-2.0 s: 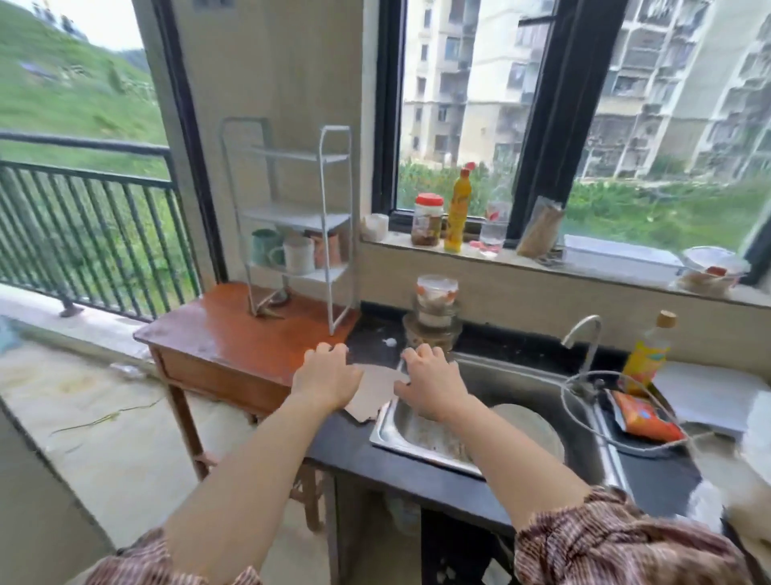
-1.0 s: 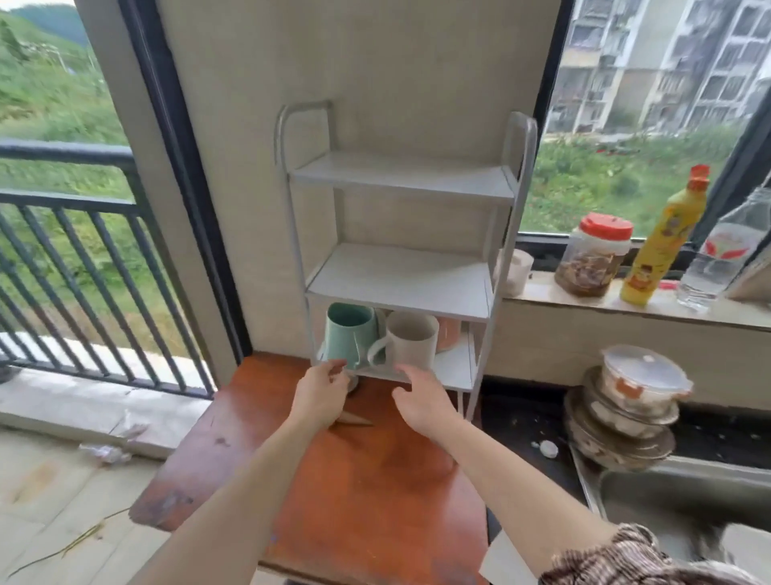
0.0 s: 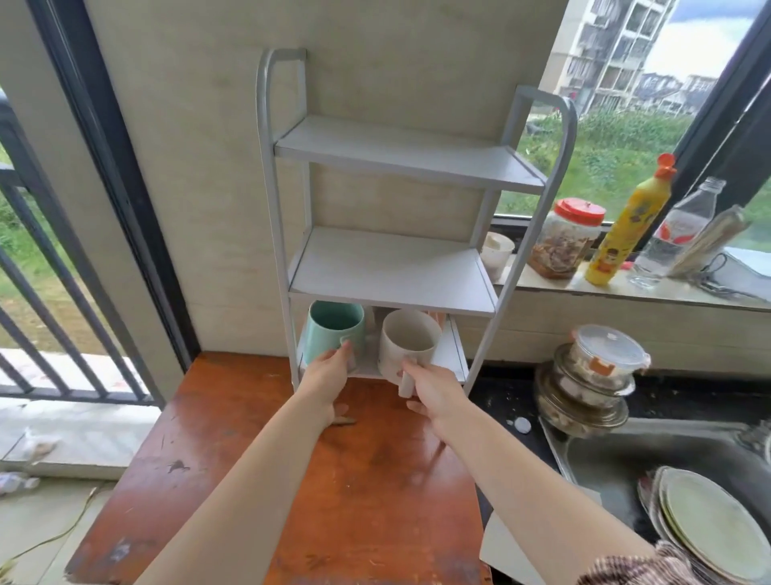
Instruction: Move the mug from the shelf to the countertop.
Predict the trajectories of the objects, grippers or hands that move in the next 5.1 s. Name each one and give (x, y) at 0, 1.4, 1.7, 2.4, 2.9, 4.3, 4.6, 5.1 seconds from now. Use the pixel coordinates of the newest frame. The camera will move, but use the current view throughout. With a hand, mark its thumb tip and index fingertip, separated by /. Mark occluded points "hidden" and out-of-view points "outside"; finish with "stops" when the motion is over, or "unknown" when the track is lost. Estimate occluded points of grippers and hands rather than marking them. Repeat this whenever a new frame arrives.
mint green mug: (334, 333) outside outside hidden hidden hidden hidden hidden
white mug with small print: (408, 345) outside outside hidden hidden hidden hidden hidden
left hand: (348, 336)/(345, 350) outside outside unknown
right hand: (405, 357)/(401, 365) outside outside unknown

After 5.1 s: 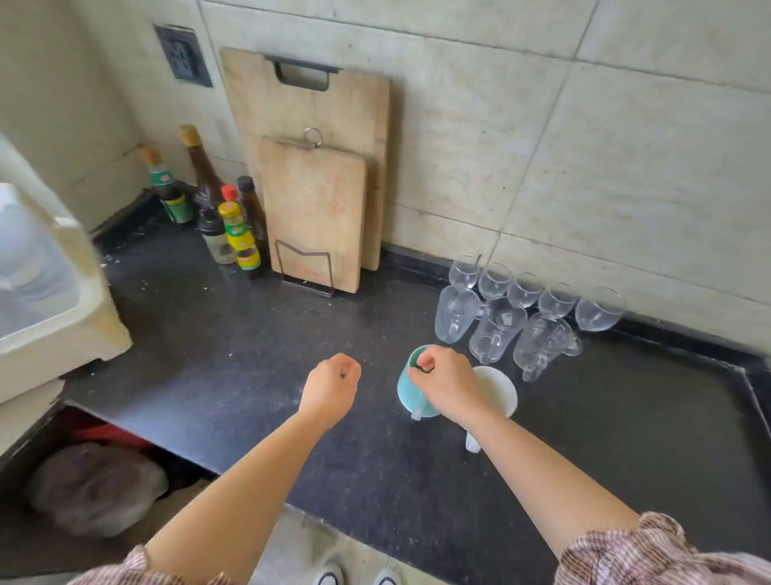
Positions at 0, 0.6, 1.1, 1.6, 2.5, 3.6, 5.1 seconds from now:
left hand: (352, 364)/(357, 372) outside unknown
right hand: (411, 370)/(419, 370) outside unknown

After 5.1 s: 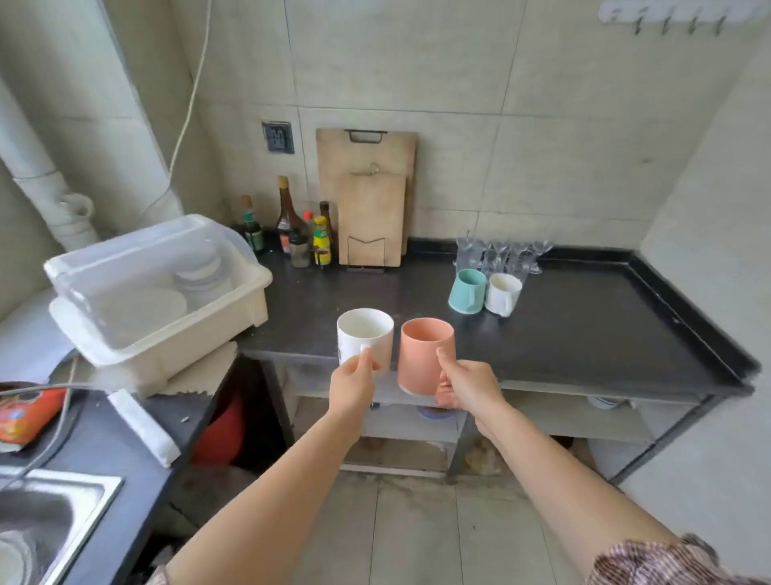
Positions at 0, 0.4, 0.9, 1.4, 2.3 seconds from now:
plain white mug: (365, 339) (469, 303) (554, 277) (548, 280) (541, 284)
salmon pink mug: (425, 355) (516, 315) (587, 285) (580, 286) (579, 287)
left hand: (363, 348)/(379, 370) (467, 310)/(476, 326) (550, 285)/(559, 293) (545, 292)/(553, 299) (540, 301)/(548, 305)
right hand: (438, 348)/(439, 379) (528, 308)/(527, 330) (597, 279)/(594, 297) (589, 281)/(585, 299) (583, 297)/(577, 310)

